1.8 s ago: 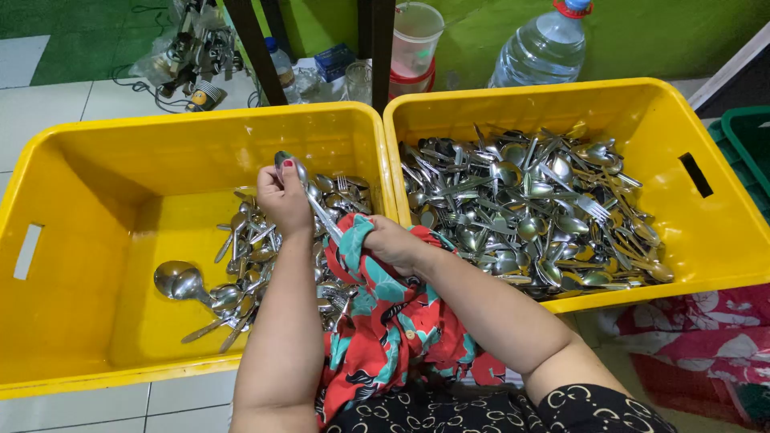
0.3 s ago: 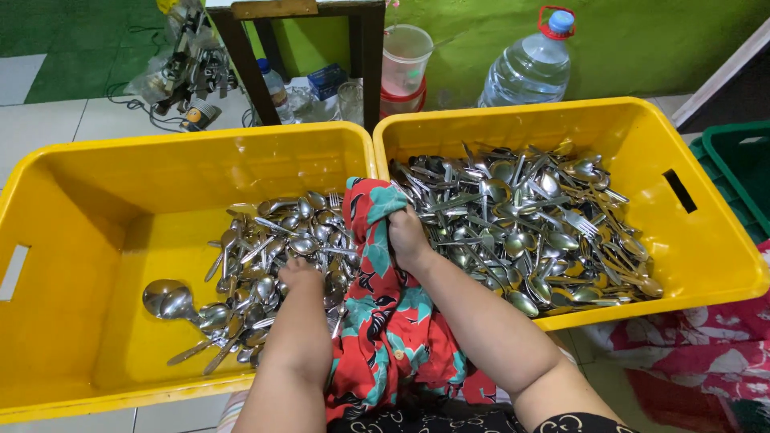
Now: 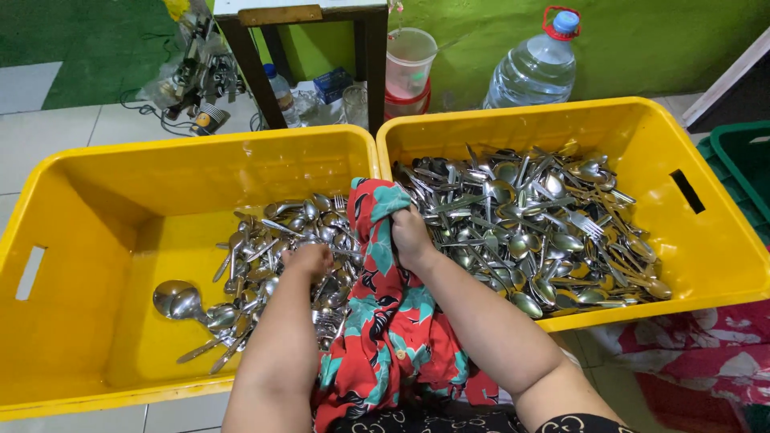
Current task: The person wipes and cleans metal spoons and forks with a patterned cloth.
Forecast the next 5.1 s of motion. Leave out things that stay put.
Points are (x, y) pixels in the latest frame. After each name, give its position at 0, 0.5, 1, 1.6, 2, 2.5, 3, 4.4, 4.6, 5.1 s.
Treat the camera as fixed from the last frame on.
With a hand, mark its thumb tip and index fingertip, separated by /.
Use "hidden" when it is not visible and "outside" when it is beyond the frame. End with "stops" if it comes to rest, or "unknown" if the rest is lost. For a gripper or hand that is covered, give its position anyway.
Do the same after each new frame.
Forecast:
red and teal floral cloth: (385, 301) (392, 315) (394, 316) (398, 302) (396, 297) (396, 297) (398, 299) stops
metal spoon: hidden hidden (334, 212) (336, 213) (354, 225) (385, 198) (389, 209) (396, 213) (395, 211) (380, 206)
left hand: (328, 264)/(326, 260) (280, 200)/(280, 201) (327, 237)/(326, 229) (340, 227)/(346, 218) (353, 247)/(352, 240) (367, 228)/(378, 227) (380, 237)/(385, 236) (386, 236)/(388, 236) (384, 238)/(387, 238) (375, 233)/(377, 229)
right hand: (389, 208)/(377, 199) (401, 195)/(383, 194) (414, 185)/(393, 191) (429, 171)/(405, 174) (430, 171)/(407, 172) (438, 167)/(409, 163) (398, 185)/(396, 172) (411, 175)/(406, 169) (418, 172)/(415, 175) (402, 179)/(393, 194)

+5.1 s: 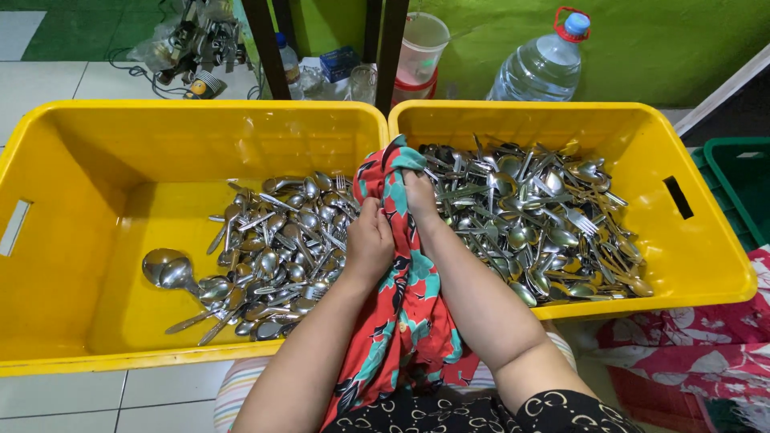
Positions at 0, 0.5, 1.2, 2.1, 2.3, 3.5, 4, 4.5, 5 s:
red and teal floral cloth: (399, 283) (395, 291) (402, 288) (399, 288) (403, 285) (398, 290) (404, 288) (403, 288) (388, 309)
metal spoon: (385, 186) (375, 168) (402, 190) (390, 173) (401, 186) (383, 169) (437, 173) (427, 171) (349, 206)
left hand: (382, 211)/(384, 208) (372, 206)/(380, 200) (389, 216)/(393, 218) (379, 208)/(382, 211) (388, 212)/(391, 217) (376, 205)/(377, 205) (417, 227)/(393, 214) (410, 227)/(403, 225) (343, 181)/(347, 186)
right hand: (406, 162)/(396, 177) (382, 176)/(376, 169) (416, 161)/(414, 153) (392, 171)/(391, 158) (407, 161)/(412, 149) (385, 182)/(378, 178) (449, 156)/(438, 154) (439, 157)/(426, 157) (356, 212)/(351, 216)

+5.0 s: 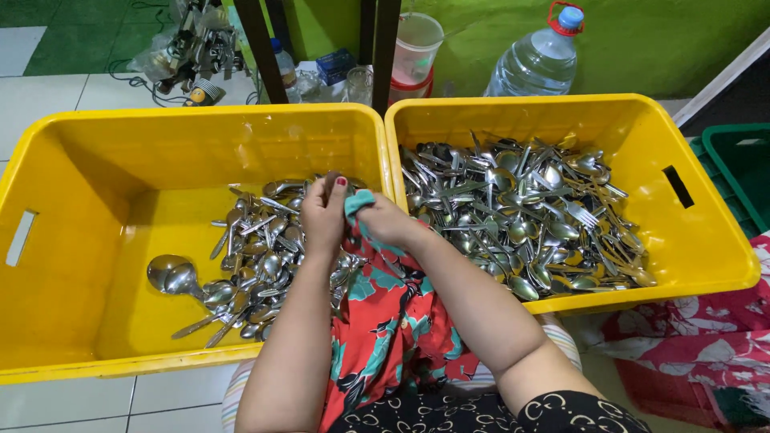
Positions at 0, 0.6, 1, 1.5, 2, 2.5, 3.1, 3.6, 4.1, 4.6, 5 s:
red and teal floral cloth: (387, 307) (386, 309) (384, 310) (384, 310) (384, 284) (387, 280) (393, 273) stops
metal spoon: (346, 204) (346, 219) (319, 204) (297, 204) (429, 122) hidden hidden hidden hidden hidden hidden
metal spoon: hidden hidden hidden hidden hidden hidden hidden hidden (313, 195) (342, 195) (387, 170)
left hand: (340, 180)/(344, 185) (313, 169)/(323, 187) (284, 166)/(298, 183) (250, 166)/(270, 177) (294, 174)/(296, 183) (350, 248)/(327, 236) (331, 266)/(321, 266) (313, 234)/(310, 238) (308, 210)/(307, 210) (339, 209)/(343, 206) (386, 212)/(388, 198)
right hand: (354, 211)/(349, 215) (348, 223)/(343, 230) (348, 238)/(340, 241) (348, 242)/(347, 251) (408, 160)/(391, 160) (406, 162)/(390, 162) (404, 158)/(388, 159) (406, 161)/(388, 162) (406, 158)/(390, 161) (423, 151)/(405, 151) (387, 173)/(387, 156)

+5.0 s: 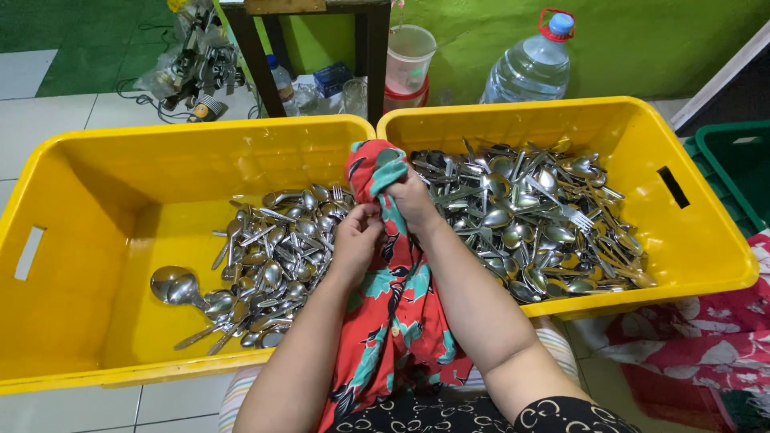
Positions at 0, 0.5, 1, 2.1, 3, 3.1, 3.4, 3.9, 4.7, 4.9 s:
metal spoon: (380, 180) (397, 180) (378, 180) (378, 178) (401, 193) (403, 194) (401, 191) (385, 189) (367, 180) (372, 183)
left hand: (380, 221)/(382, 208) (391, 215)/(387, 208) (368, 205)/(372, 216) (377, 211)/(381, 210) (391, 222)/(392, 234) (392, 224)/(394, 233) (390, 223)/(389, 228) (372, 212)/(373, 214) (360, 208)/(363, 209) (364, 209)/(368, 213)
right hand: (380, 183)/(379, 167) (400, 162)/(392, 165) (380, 180)/(379, 173) (380, 180)/(381, 172) (400, 170)/(401, 160) (401, 166)/(403, 158) (411, 164)/(413, 158) (398, 169)/(392, 175) (369, 190)/(367, 188) (373, 190)/(371, 184)

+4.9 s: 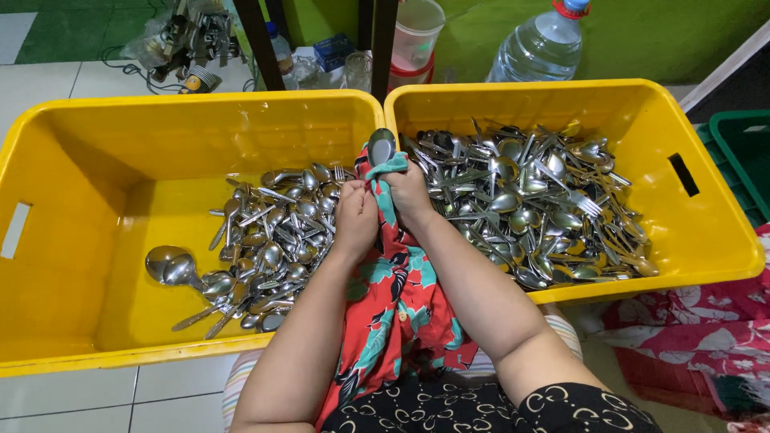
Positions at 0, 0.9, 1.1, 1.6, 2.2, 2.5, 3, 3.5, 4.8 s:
red and teal floral cloth: (395, 283) (402, 281) (402, 277) (399, 278) (404, 281) (396, 286) (389, 297) (387, 296) (393, 257)
metal spoon: (378, 166) (398, 176) (389, 172) (385, 159) (406, 160) (383, 165) (351, 197) (324, 192) hidden
left hand: (369, 193)/(374, 197) (392, 204)/(391, 207) (375, 196)/(376, 201) (376, 192)/(374, 195) (401, 201)/(393, 205) (378, 188)/(362, 182) (345, 171)/(342, 175) (296, 157)/(294, 163) (353, 233)/(341, 223)
right hand: (379, 173)/(377, 167) (414, 150)/(409, 155) (399, 156)/(393, 158) (387, 166)/(379, 166) (409, 155)/(403, 156) (392, 168)/(380, 171) (358, 206)/(354, 211) (362, 210)/(350, 209) (397, 145)/(388, 144)

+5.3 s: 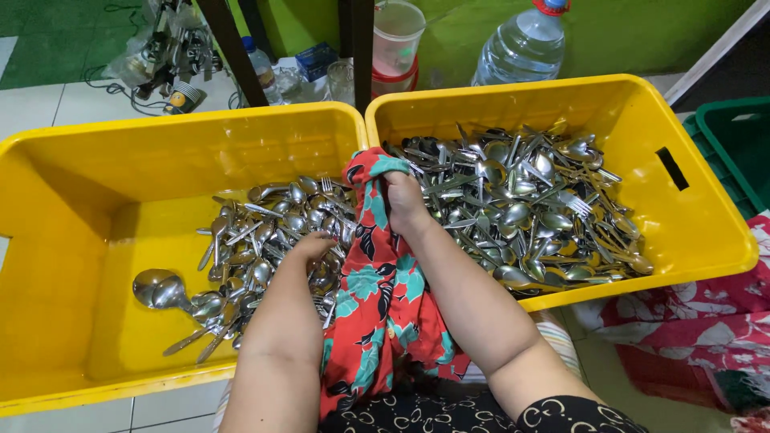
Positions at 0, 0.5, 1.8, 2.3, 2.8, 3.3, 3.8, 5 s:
red and teal floral cloth: (379, 279) (377, 279) (387, 288) (388, 293) (387, 291) (391, 286) (392, 288) (387, 292)
metal spoon: hidden hidden (365, 211) (368, 198) (368, 188) (383, 190) (378, 194) (367, 188)
left hand: (337, 241)/(331, 234) (334, 257)/(328, 254) (351, 205)/(359, 207) (365, 213)/(366, 215) (362, 212)/(360, 216) (372, 216)/(373, 218) (370, 217)/(371, 219) (362, 216)/(359, 219)
right hand: (378, 165)/(366, 164) (378, 165)/(366, 164) (369, 177)/(373, 149) (370, 170)/(366, 162) (366, 185)/(366, 168) (386, 163)/(392, 142) (391, 161)/(388, 164) (366, 181)/(368, 163)

